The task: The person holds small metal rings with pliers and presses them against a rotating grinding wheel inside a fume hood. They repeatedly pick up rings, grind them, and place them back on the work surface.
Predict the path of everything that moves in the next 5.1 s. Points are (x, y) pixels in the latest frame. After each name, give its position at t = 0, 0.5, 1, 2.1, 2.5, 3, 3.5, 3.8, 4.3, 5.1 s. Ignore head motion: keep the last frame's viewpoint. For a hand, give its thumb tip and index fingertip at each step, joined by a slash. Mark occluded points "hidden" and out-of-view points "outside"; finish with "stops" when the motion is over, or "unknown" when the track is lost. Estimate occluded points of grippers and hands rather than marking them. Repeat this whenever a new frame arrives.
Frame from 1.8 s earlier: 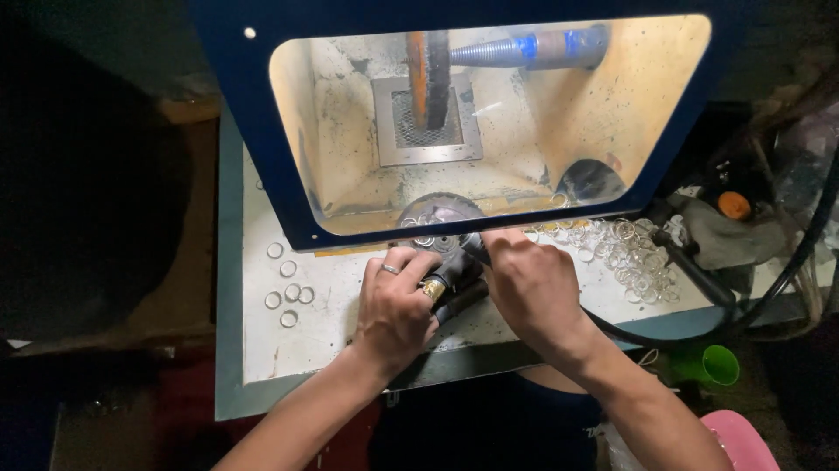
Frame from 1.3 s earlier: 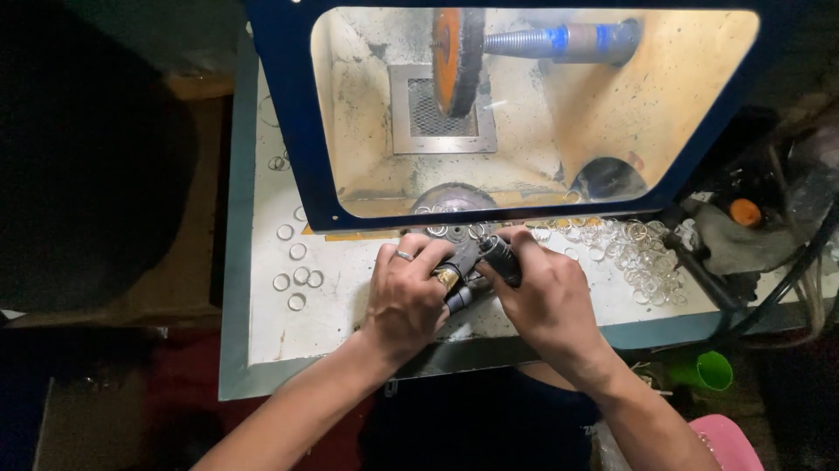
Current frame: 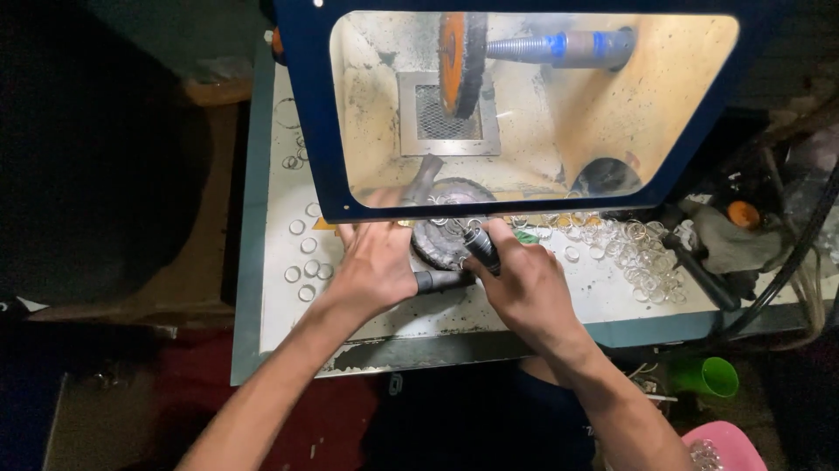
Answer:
rotary tool handpiece with black cable: (482, 250) (483, 246) (540, 278) (559, 278) (520, 289) (504, 283) (501, 283) (504, 283) stops
left hand: (429, 287)/(431, 207) (434, 284)/(437, 275) (444, 288)/(456, 269) (426, 288)/(435, 278) (421, 261)/(436, 264) (435, 261)/(443, 266) (430, 267)/(431, 269) (435, 269)/(435, 268) (442, 274)/(443, 269) (453, 276)/(450, 272)
right hand: (474, 264)/(478, 244) (479, 261)/(484, 227) (512, 287)/(538, 255) (548, 282)/(564, 265) (512, 298)/(520, 275) (502, 295)/(502, 271) (503, 296)/(508, 276) (503, 295)/(510, 281) (504, 295)/(513, 284) (508, 294)/(511, 277)

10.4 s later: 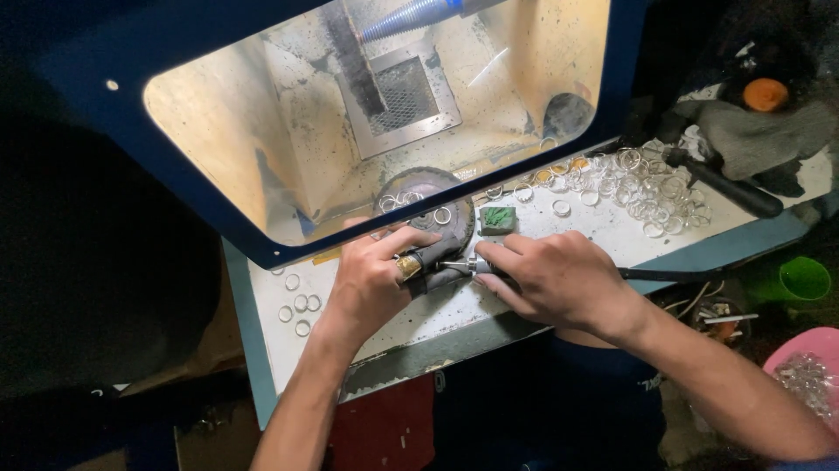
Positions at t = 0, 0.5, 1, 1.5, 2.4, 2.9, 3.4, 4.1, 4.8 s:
left hand: (441, 272)/(425, 267) (439, 269)/(427, 264) (438, 268)/(424, 267) (437, 268)/(425, 266) (445, 271)/(435, 261) (455, 278)/(444, 267) (434, 273)/(425, 263) (416, 266)/(432, 256) (415, 264)/(432, 257)

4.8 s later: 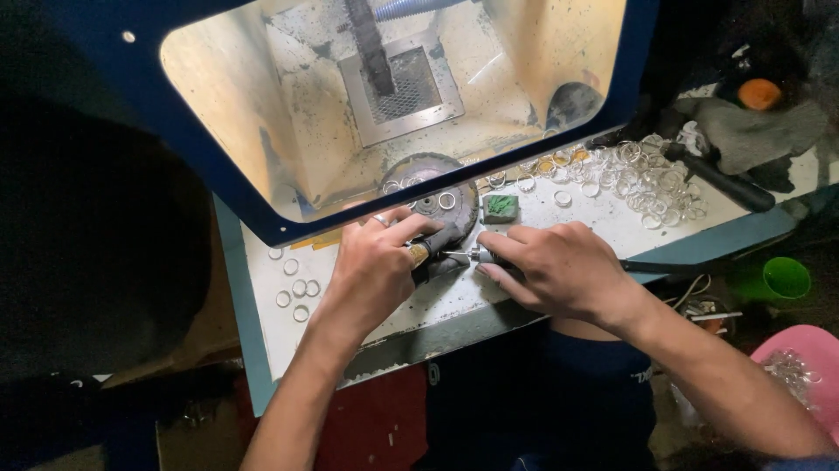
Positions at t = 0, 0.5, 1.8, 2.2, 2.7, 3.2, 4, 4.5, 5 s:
rotary tool handpiece with black cable: (488, 255) (485, 257) (529, 262) (527, 259) (509, 225) (449, 197) (451, 216) (450, 217) (439, 215)
left hand: (422, 250)/(439, 242) (412, 250)/(435, 244) (313, 350)/(255, 319) (398, 363)/(328, 307) (438, 349)/(351, 313) (448, 344)/(437, 325) (425, 318)/(407, 310) (417, 277)/(407, 234) (439, 255)/(420, 235)
right hand: (489, 267)/(484, 239) (488, 270)/(482, 240) (515, 277)/(520, 246) (513, 272)/(514, 236) (486, 245)/(497, 205) (466, 189)/(436, 169) (448, 234)/(455, 218) (446, 236)/(448, 222) (446, 230)/(449, 214)

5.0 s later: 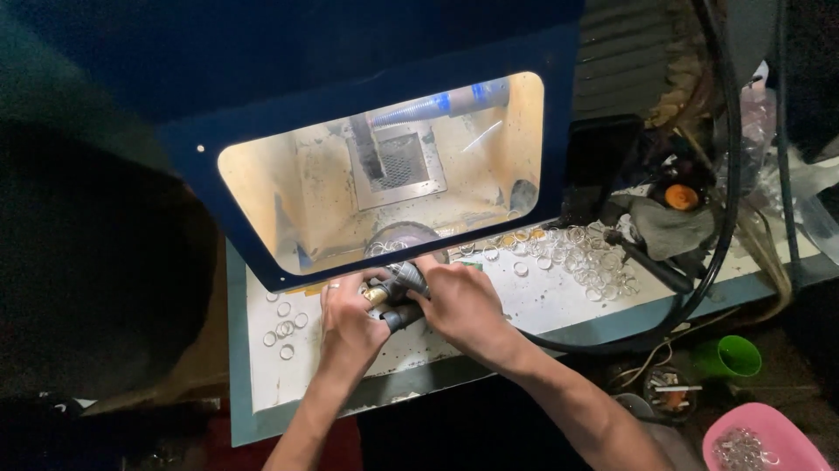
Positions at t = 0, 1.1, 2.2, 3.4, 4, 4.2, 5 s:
rotary tool handpiece with black cable: (410, 276) (408, 295) (522, 298) (485, 304) (452, 310) stops
green polishing compound block: (471, 266) (471, 266) (471, 266) (459, 281) stops
left hand: (411, 309)/(395, 290) (394, 312)/(395, 314) (388, 314)/(395, 314) (393, 312)/(399, 306) (383, 310)/(398, 304) (379, 308)/(395, 306) (382, 302)/(398, 304)
right hand: (414, 289)/(419, 275) (421, 303)/(406, 272) (509, 304)/(522, 288) (469, 314)/(484, 295) (446, 321)/(451, 302) (447, 319)/(446, 295) (448, 317)/(442, 292)

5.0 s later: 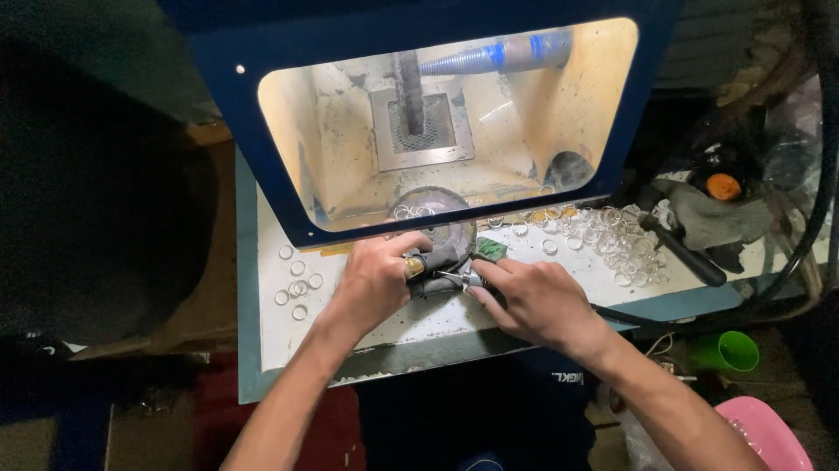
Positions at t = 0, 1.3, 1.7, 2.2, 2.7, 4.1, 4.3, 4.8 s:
left hand: (404, 269)/(421, 272) (403, 280)/(416, 274) (404, 275)/(419, 276) (405, 268)/(417, 280) (404, 274)/(417, 279) (407, 284)/(417, 277) stops

